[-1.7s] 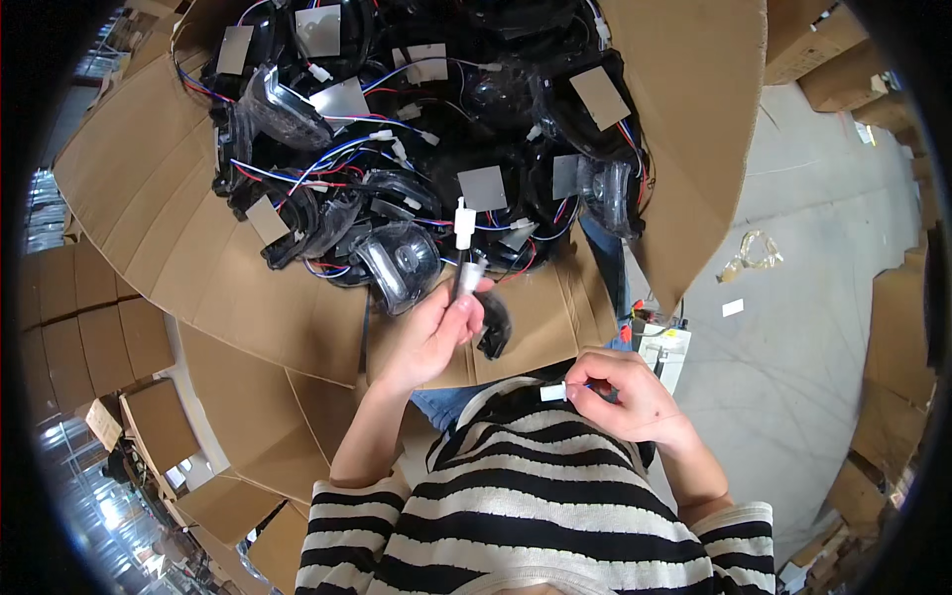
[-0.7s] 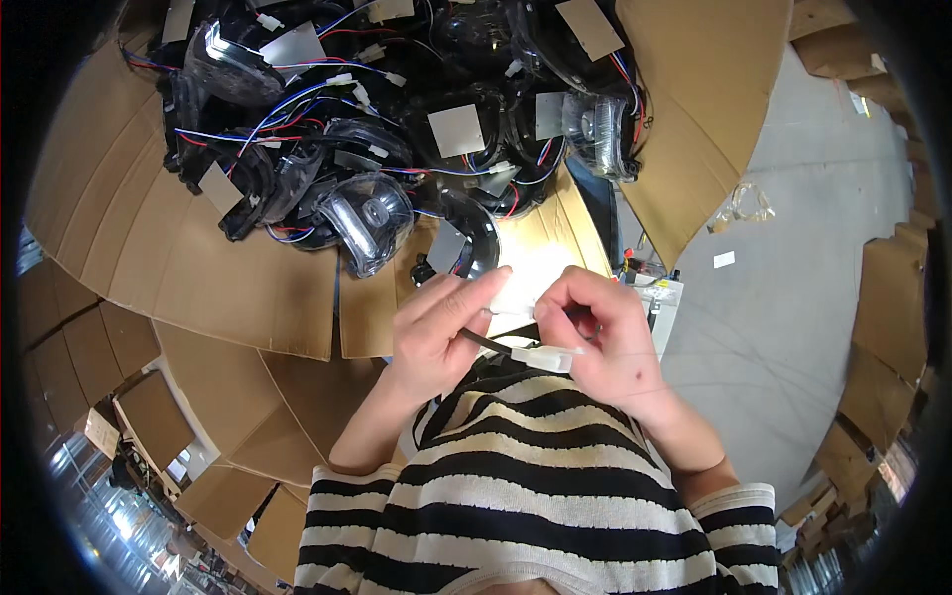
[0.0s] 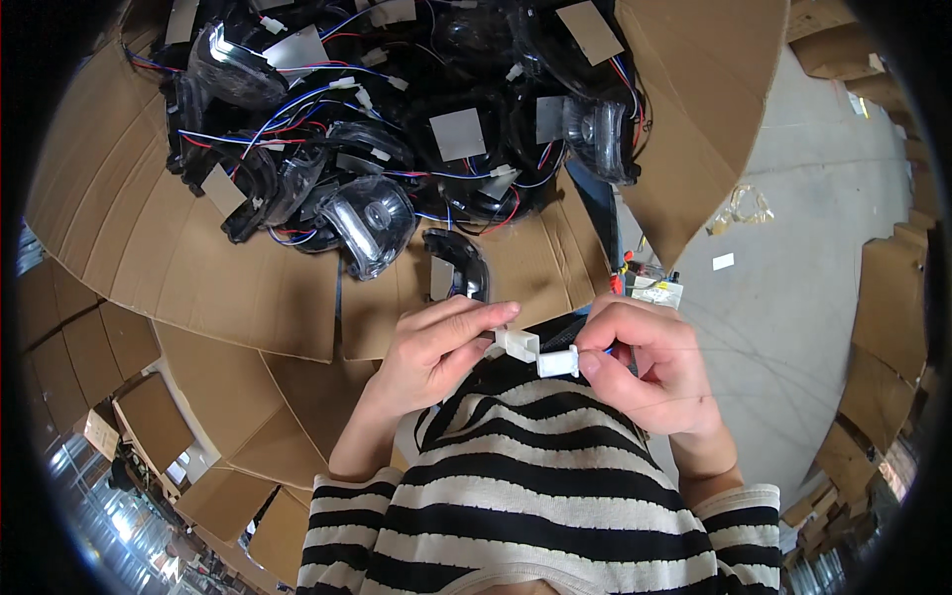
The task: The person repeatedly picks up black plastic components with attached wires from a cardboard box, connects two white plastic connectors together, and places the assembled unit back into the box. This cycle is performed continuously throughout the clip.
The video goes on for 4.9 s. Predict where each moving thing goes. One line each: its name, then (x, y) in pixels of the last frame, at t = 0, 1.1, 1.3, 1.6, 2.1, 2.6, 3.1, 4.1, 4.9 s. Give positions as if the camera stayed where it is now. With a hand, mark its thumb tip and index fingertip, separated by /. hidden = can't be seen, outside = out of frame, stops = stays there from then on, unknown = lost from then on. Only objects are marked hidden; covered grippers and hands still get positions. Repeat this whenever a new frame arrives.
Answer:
white test plug with cable: (558, 363) (585, 367) (569, 368) (583, 352) (616, 363) (573, 379) (547, 373) (541, 301) (577, 345)
black lamp with wires: (457, 269) (202, 416) (250, 379) hidden hidden hidden hidden hidden hidden
black lamp with wires: (583, 43) (583, 43) (583, 43) (583, 43) (569, 28) (524, 259) (466, 290) (471, 253) (484, 290)
left hand: (481, 339)/(515, 306) (122, 486)/(116, 473) (213, 379)/(218, 374) (257, 369)/(257, 370) (612, 79)/(613, 76) (492, 244)/(508, 250) (490, 321)/(506, 282) (483, 293)/(500, 242) (477, 358)/(494, 351)
right hand: (584, 363)/(584, 358) (611, 365)/(610, 360) (596, 371)/(594, 363) (608, 358)/(608, 351) (638, 368)/(636, 364) (598, 380)/(598, 372) (571, 375)/(573, 369) (568, 308)/(570, 310) (603, 341)/(600, 339)

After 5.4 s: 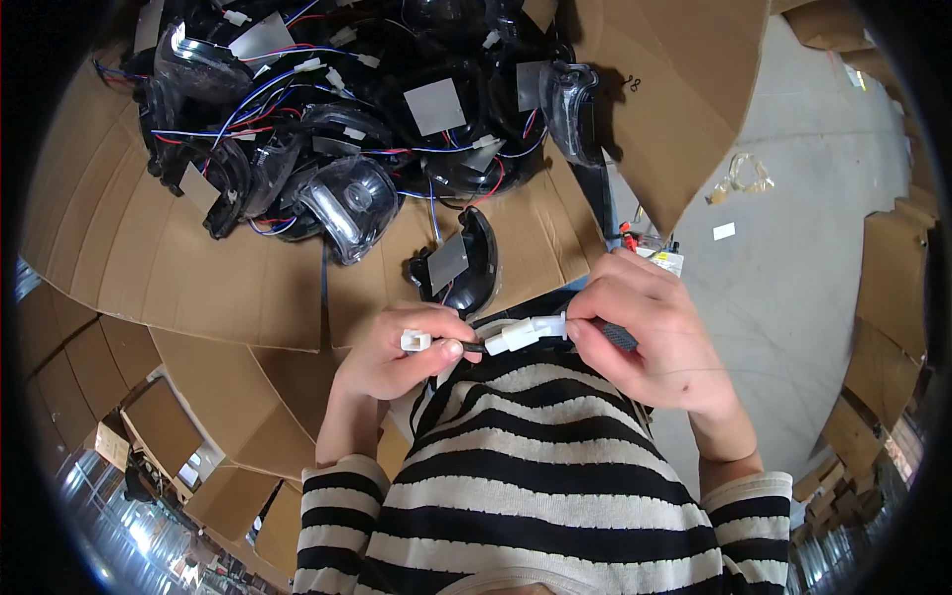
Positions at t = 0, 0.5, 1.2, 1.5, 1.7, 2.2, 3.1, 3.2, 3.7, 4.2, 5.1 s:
white test plug with cable: (549, 326) (537, 331) (555, 373) (562, 363) (569, 365) (576, 347) (560, 350) (558, 348) (556, 328) (562, 334) (608, 342)
black lamp with wires: (460, 263) (450, 267) (248, 369) hidden hidden hidden hidden hidden hidden hidden hidden
black lamp with wires: (562, 107) (562, 107) (562, 107) (562, 107) (562, 107) (488, 145) (513, 171) (503, 198) (476, 247) (493, 244) (460, 242)
left hand: (456, 346)/(470, 346) (442, 339)/(459, 341) (215, 373)/(220, 373) (293, 377)/(293, 380) (585, 215)/(603, 174) (446, 191)/(448, 180) (478, 184)/(493, 173) (480, 210)/(500, 206) (486, 285)/(504, 263) (498, 362)/(484, 373) (454, 318)/(464, 304)
right hand: (582, 327)/(586, 325) (568, 329)/(575, 325) (582, 372)/(583, 363) (589, 363)/(590, 357) (595, 364)/(595, 358) (602, 346)/(601, 342) (589, 348)/(587, 342) (587, 346)/(585, 339) (581, 330)/(583, 320) (593, 329)/(592, 319) (637, 338)/(636, 333)

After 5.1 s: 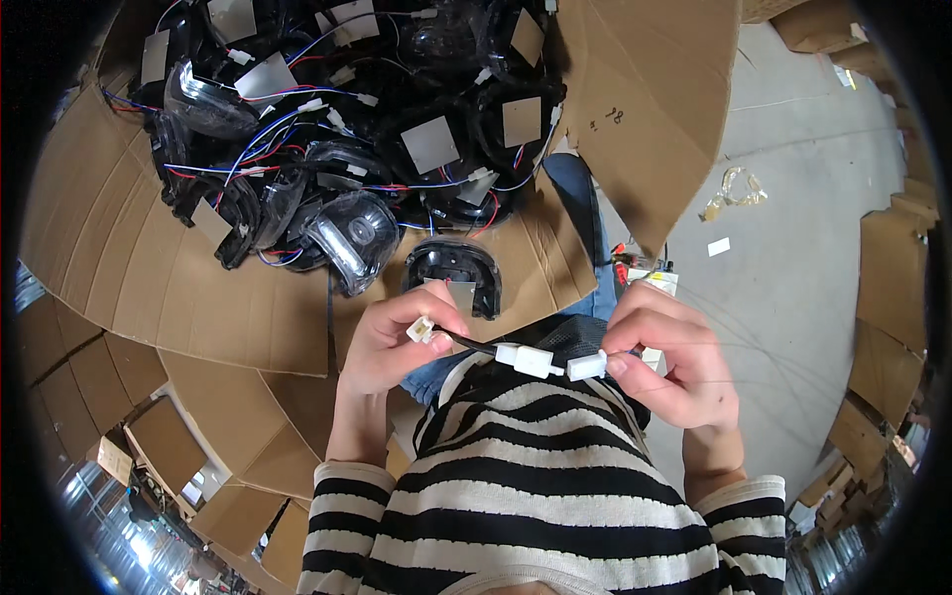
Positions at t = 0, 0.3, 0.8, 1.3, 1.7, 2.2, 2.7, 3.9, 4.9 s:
white test plug with cable: (586, 366) (572, 359) (604, 365) (551, 385) (541, 378) (548, 373) (519, 370) (478, 327) (478, 380)
black lamp with wires: (454, 278) (462, 276) (370, 356) (253, 385) hidden hidden hidden hidden hidden
black lamp with wires: (347, 164) (347, 164) (347, 164) (347, 164) (347, 164) (347, 164) (360, 174) (409, 268) (393, 279)
left hand: (449, 347)/(458, 335) (459, 351)/(466, 339) (203, 495)/(198, 476) (232, 391)/(235, 388) (425, 258)/(418, 225) (428, 197)/(428, 190) (397, 222)/(398, 204) (447, 283)/(439, 244) (359, 331)/(359, 303)
right hand: (612, 362)/(611, 357) (598, 359)/(601, 358) (629, 362)/(627, 361) (577, 378)/(578, 377) (567, 373)/(567, 371) (573, 368)/(572, 364) (543, 365)/(546, 361) (496, 336)/(503, 332) (500, 375)/(500, 368)

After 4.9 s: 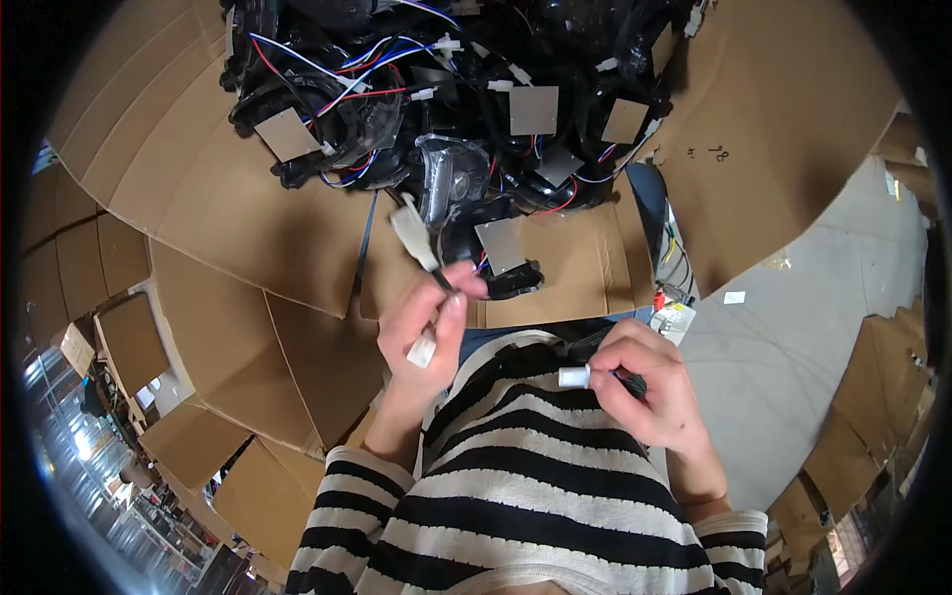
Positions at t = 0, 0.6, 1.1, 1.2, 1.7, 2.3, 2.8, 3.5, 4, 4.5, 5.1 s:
white test plug with cable: (574, 378) (566, 393) (590, 352) (604, 364) (636, 376) (603, 368) (592, 365) (583, 365) (577, 358) (574, 371) (618, 382)
black lamp with wires: (495, 250) (487, 262) (486, 262) (475, 264) (334, 365) hidden hidden hidden hidden hidden hidden
black lamp with wires: (451, 176) (451, 176) (451, 176) (451, 176) (451, 176) (451, 176) (506, 213) (490, 206) (472, 301) (462, 270) (503, 269)
left hand: (455, 297)/(465, 267) (472, 317)/(490, 294) (499, 337)/(514, 319) (516, 350)/(529, 335) (139, 465)/(131, 457) (254, 309)/(242, 297) (540, 281)/(537, 257) (460, 195)/(464, 194) (476, 268)/(482, 274) (515, 292)/(531, 261) (523, 355)/(534, 360)
right hand: (596, 377)/(599, 371) (589, 394)/(598, 391) (609, 361)/(620, 359) (621, 370)/(629, 366) (651, 379)/(653, 374) (624, 370)/(625, 367) (611, 368)/(614, 366) (603, 367)/(604, 364) (596, 360)/(598, 357) (597, 371)/(599, 368) (632, 382)/(634, 376)

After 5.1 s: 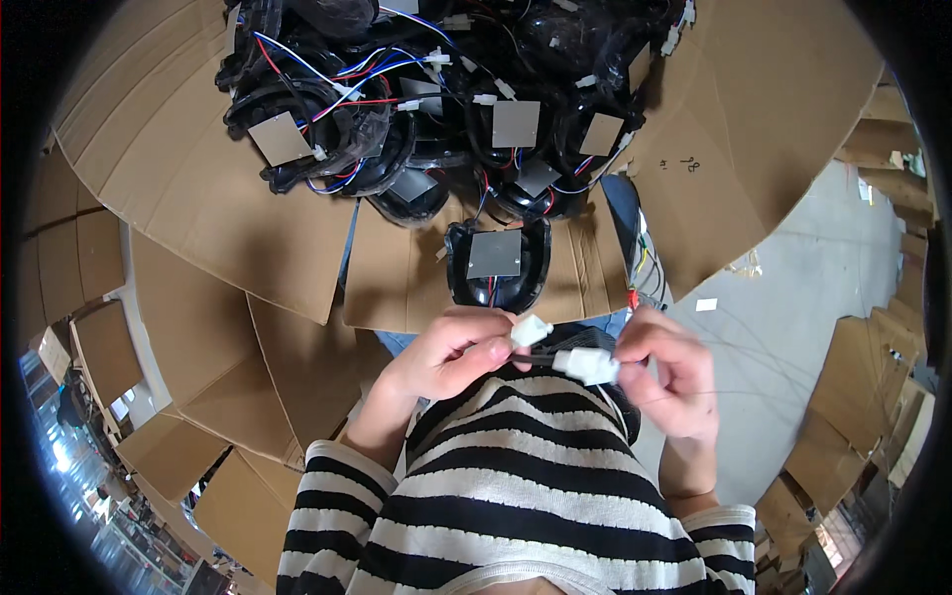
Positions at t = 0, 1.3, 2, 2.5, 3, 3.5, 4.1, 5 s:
white test plug with cable: (602, 370) (612, 377) (605, 345) (609, 366) (580, 363) (561, 377) (557, 381) (567, 354)
black lamp with wires: (497, 262) (498, 275) (502, 261) (185, 367) hidden hidden hidden hidden
black lamp with wires: (286, 137) (286, 137) (286, 137) (286, 137) (286, 137) (278, 116) (478, 287) (497, 275)
left hand: (512, 348)/(521, 354) (504, 343)/(519, 334) (505, 342)/(518, 331) (89, 459)/(88, 444) (227, 253)/(216, 242) (322, 122)/(316, 119) (485, 265)/(513, 258) (507, 332)/(541, 303)
right hand: (616, 369)/(618, 364) (633, 373)/(634, 368) (626, 349)/(630, 347) (627, 368)/(631, 365) (601, 364)/(603, 364) (585, 378)/(588, 376) (579, 381)/(585, 379) (588, 358)/(588, 354)

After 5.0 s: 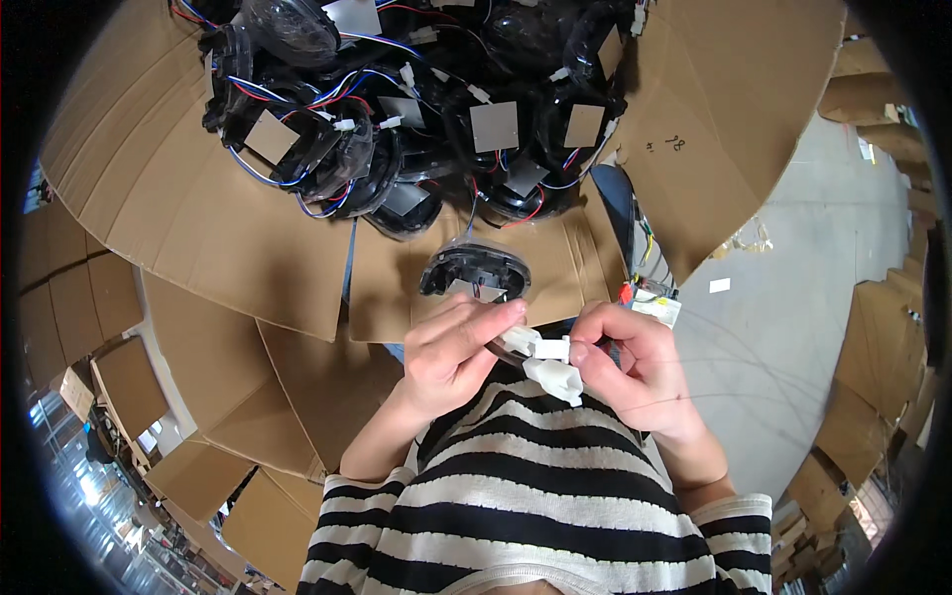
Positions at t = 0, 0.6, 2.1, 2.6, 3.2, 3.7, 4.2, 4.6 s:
white test plug with cable: (552, 351) (596, 343) (582, 376) (561, 370) (558, 369) (548, 378) (530, 383) (536, 341)
black lamp with wires: (476, 278) (470, 283) (232, 346) hidden hidden hidden hidden hidden
black lamp with wires: (278, 141) (278, 141) (278, 141) (274, 138) (340, 197) (447, 275) (447, 277) (453, 260)
left hand: (494, 333)/(520, 301) (492, 338)/(511, 295) (189, 371)/(183, 361) (284, 163)/(273, 144) (293, 153)/(297, 147) (416, 273)/(431, 250) (479, 336)/(502, 296) (473, 327)/(504, 283)
right hand: (573, 353)/(574, 349) (617, 347)/(619, 346) (602, 375)/(603, 370) (584, 368)/(585, 367) (578, 368)/(581, 366) (571, 376)/(574, 374) (556, 379)/(560, 373) (556, 348)/(562, 345)

